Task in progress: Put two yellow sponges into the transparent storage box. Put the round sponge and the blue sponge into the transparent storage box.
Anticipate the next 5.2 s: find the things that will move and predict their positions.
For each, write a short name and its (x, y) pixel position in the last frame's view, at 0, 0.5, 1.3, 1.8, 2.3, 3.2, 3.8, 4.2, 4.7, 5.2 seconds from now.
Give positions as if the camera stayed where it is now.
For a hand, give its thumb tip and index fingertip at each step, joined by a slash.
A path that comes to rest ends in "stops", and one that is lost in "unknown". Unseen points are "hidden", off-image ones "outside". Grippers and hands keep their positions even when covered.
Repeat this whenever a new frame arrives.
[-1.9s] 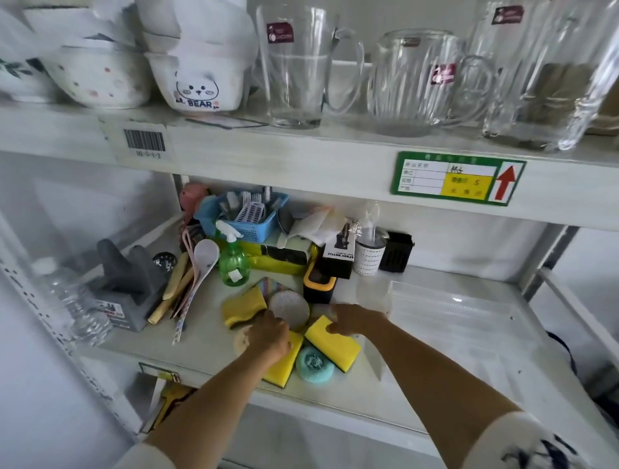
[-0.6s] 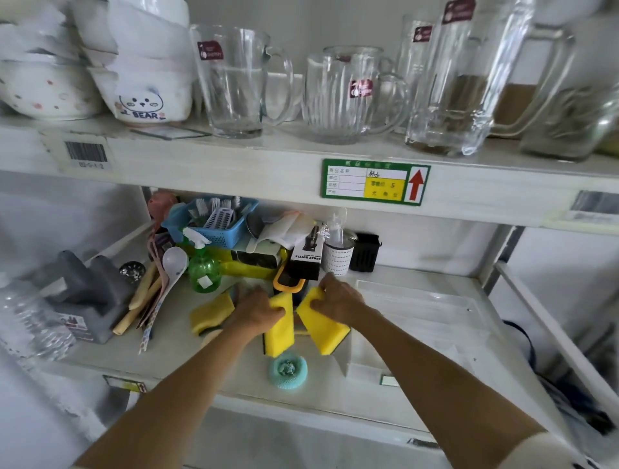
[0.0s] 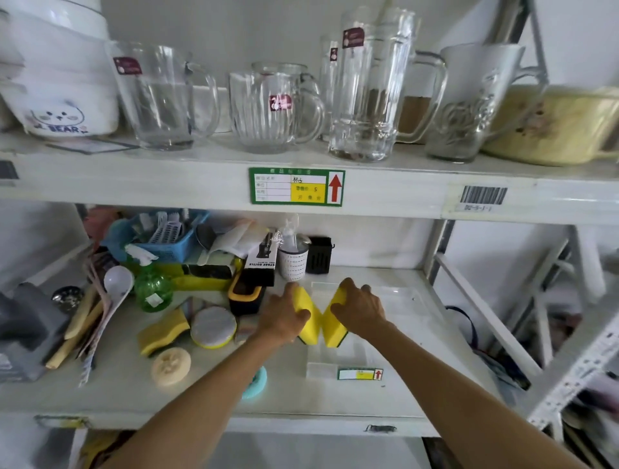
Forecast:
rectangular yellow sponge with green backing: (307, 315) (314, 326) (320, 345) (315, 349) (316, 341) stops
rectangular yellow sponge with green backing: (335, 319) (330, 328) (327, 348) (326, 349) (328, 342) stops
round beige sponge: (171, 366) (171, 366) (171, 366) (171, 366) (180, 357) (195, 339) (333, 299) (360, 329) (359, 352) (351, 348)
round blue sponge: (254, 383) (254, 383) (254, 383) (254, 383) (248, 381) (243, 352) (369, 307) (388, 337) (386, 350) (393, 351)
left hand: (308, 313)/(296, 287) (318, 336)/(307, 310) (318, 343)/(318, 323) (309, 340)/(309, 315) (186, 346)/(172, 344) (200, 338)/(174, 334) (330, 295)/(323, 284) (357, 320)/(350, 304) (346, 338)/(347, 327) (308, 300)/(308, 303)
right hand: (336, 304)/(343, 286) (325, 334)/(337, 318) (331, 333)/(331, 336) (323, 324)/(324, 323) (240, 374)/(244, 348) (237, 351)/(245, 331) (370, 306)/(378, 294) (389, 333)/(397, 315) (393, 348)/(396, 329) (329, 309)/(334, 305)

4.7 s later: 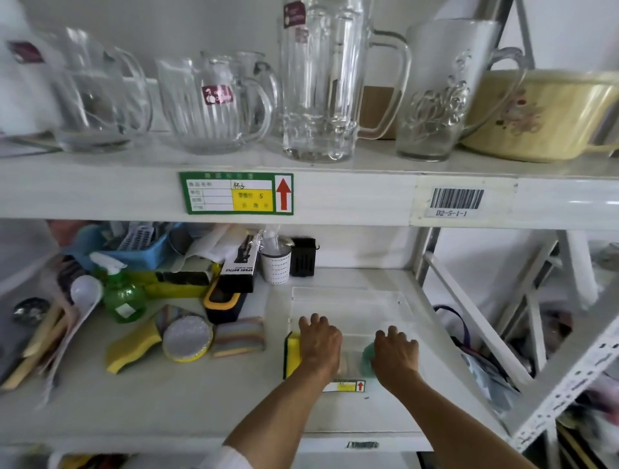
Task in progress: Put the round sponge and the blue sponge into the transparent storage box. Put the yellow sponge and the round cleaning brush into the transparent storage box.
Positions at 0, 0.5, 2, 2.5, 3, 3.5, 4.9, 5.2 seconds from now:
wavy yellow sponge: (133, 346) (133, 346) (142, 341) (134, 352) (150, 322) (297, 301) (408, 335) (404, 339)
round silver and yellow scrubber: (188, 337) (188, 337) (184, 340) (179, 351) (205, 312) (328, 287) (373, 300) (373, 302)
left hand: (326, 348)/(327, 335) (283, 309)/(283, 312) (145, 354)/(128, 330) (140, 376)/(115, 358) (150, 322)/(138, 323) (300, 300)/(285, 295) (417, 345)/(396, 335) (425, 353)/(392, 338)
right hand: (376, 357)/(379, 336) (307, 318)/(312, 313) (176, 344)/(189, 311) (172, 346)/(190, 320) (201, 303)/(217, 298) (331, 278)/(342, 275) (389, 290)/(391, 288) (393, 293)/(393, 284)

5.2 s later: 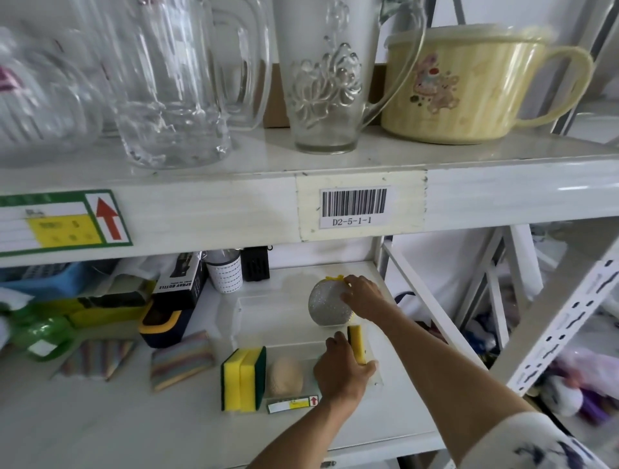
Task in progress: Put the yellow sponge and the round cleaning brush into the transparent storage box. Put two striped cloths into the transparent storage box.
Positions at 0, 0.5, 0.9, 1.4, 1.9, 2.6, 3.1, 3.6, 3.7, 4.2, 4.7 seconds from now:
rainbow striped cloth: (95, 359) (95, 359) (95, 359) (102, 354) (113, 367) (96, 383) (172, 286) (268, 272) (272, 279) (270, 295) (260, 295)
rainbow striped cloth: (182, 360) (182, 360) (182, 360) (168, 366) (168, 369) (151, 383) (176, 327) (263, 302) (267, 308) (269, 316) (265, 315)
left hand: (379, 358)/(346, 343) (322, 322)/(319, 319) (166, 341)/(171, 338) (110, 361)/(99, 341) (102, 373)/(104, 341) (96, 374)/(74, 365) (153, 293)/(153, 280) (254, 275)/(261, 261) (258, 280)/(267, 267) (271, 294)/(269, 286) (246, 290)/(255, 279)
right hand: (345, 293)/(347, 283) (313, 277)/(312, 272) (206, 308)/(205, 297) (172, 360)/(183, 335) (172, 375)/(178, 347) (163, 373)/(162, 351) (192, 318)/(187, 300) (277, 302)/(276, 289) (280, 303)/(278, 289) (282, 303)/(277, 290) (285, 307)/(277, 292)

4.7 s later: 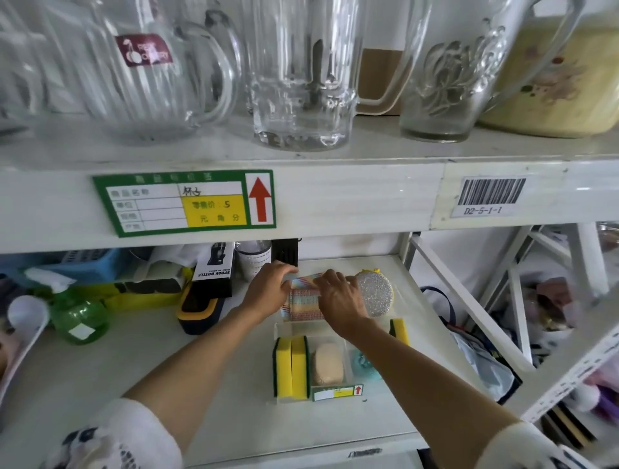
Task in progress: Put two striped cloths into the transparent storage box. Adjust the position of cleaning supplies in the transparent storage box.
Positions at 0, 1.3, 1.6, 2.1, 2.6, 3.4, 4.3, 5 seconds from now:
rectangular yellow sponge with green backing: (283, 367) (279, 378) (282, 380) (284, 392) (313, 425) stops
round beige sponge: (328, 364) (328, 364) (328, 364) (328, 364) (328, 364) hidden hidden (322, 377)
left hand: (288, 280)/(296, 268) (290, 374)/(281, 319) (290, 377)/(279, 324) (293, 376)/(277, 320) (332, 335)/(333, 328) (334, 354)/(326, 340) (322, 350)/(323, 334) (326, 351)/(314, 337)
right hand: (327, 297)/(318, 283) (303, 377)/(302, 314) (302, 377)/(302, 317) (306, 368)/(307, 312) (370, 336)/(368, 323) (364, 362)/(376, 346) (358, 343)/(358, 329) (336, 345)/(348, 337)

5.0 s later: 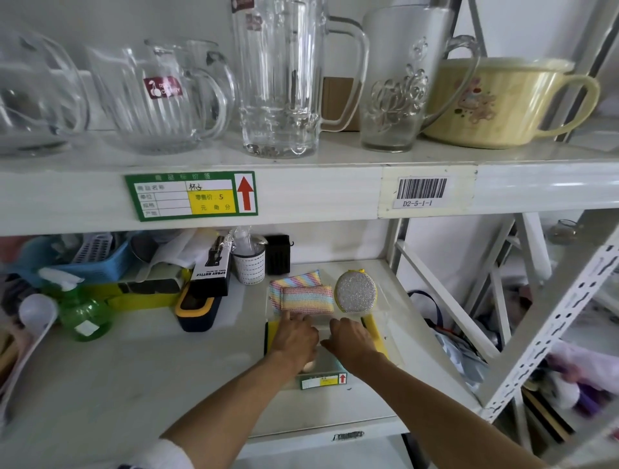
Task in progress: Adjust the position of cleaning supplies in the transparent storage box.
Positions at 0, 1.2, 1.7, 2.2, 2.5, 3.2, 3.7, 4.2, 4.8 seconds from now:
round beige sponge: (309, 364) (306, 348) stops
left hand: (313, 342)/(303, 331) (355, 334)/(365, 318) (348, 329)/(357, 312) (284, 287)/(277, 264) (269, 290)/(274, 265) (277, 280)/(278, 278) (276, 273)/(279, 262) (340, 285)/(342, 280) (336, 278)/(340, 272)
right hand: (322, 337)/(334, 330) (374, 331)/(383, 332) (364, 319)/(384, 325) (333, 292)/(335, 278) (329, 298)/(325, 281) (330, 293)/(323, 281) (330, 285)/(326, 276) (378, 288)/(378, 285) (381, 284)/(378, 281)

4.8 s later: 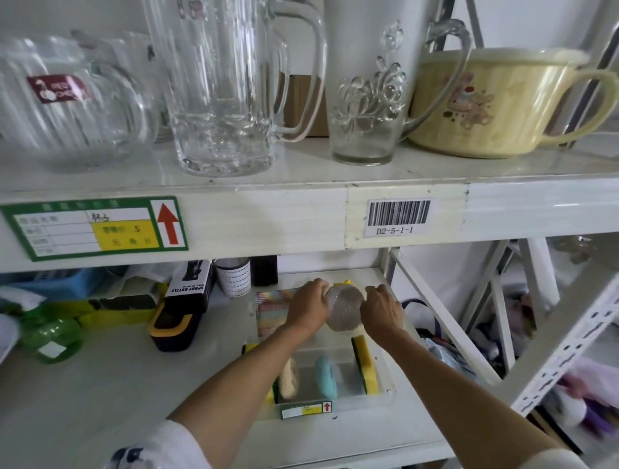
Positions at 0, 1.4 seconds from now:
left hand: (321, 295)/(326, 288) (238, 342)/(245, 358)
right hand: (371, 300)/(369, 296) (373, 335)/(370, 335)

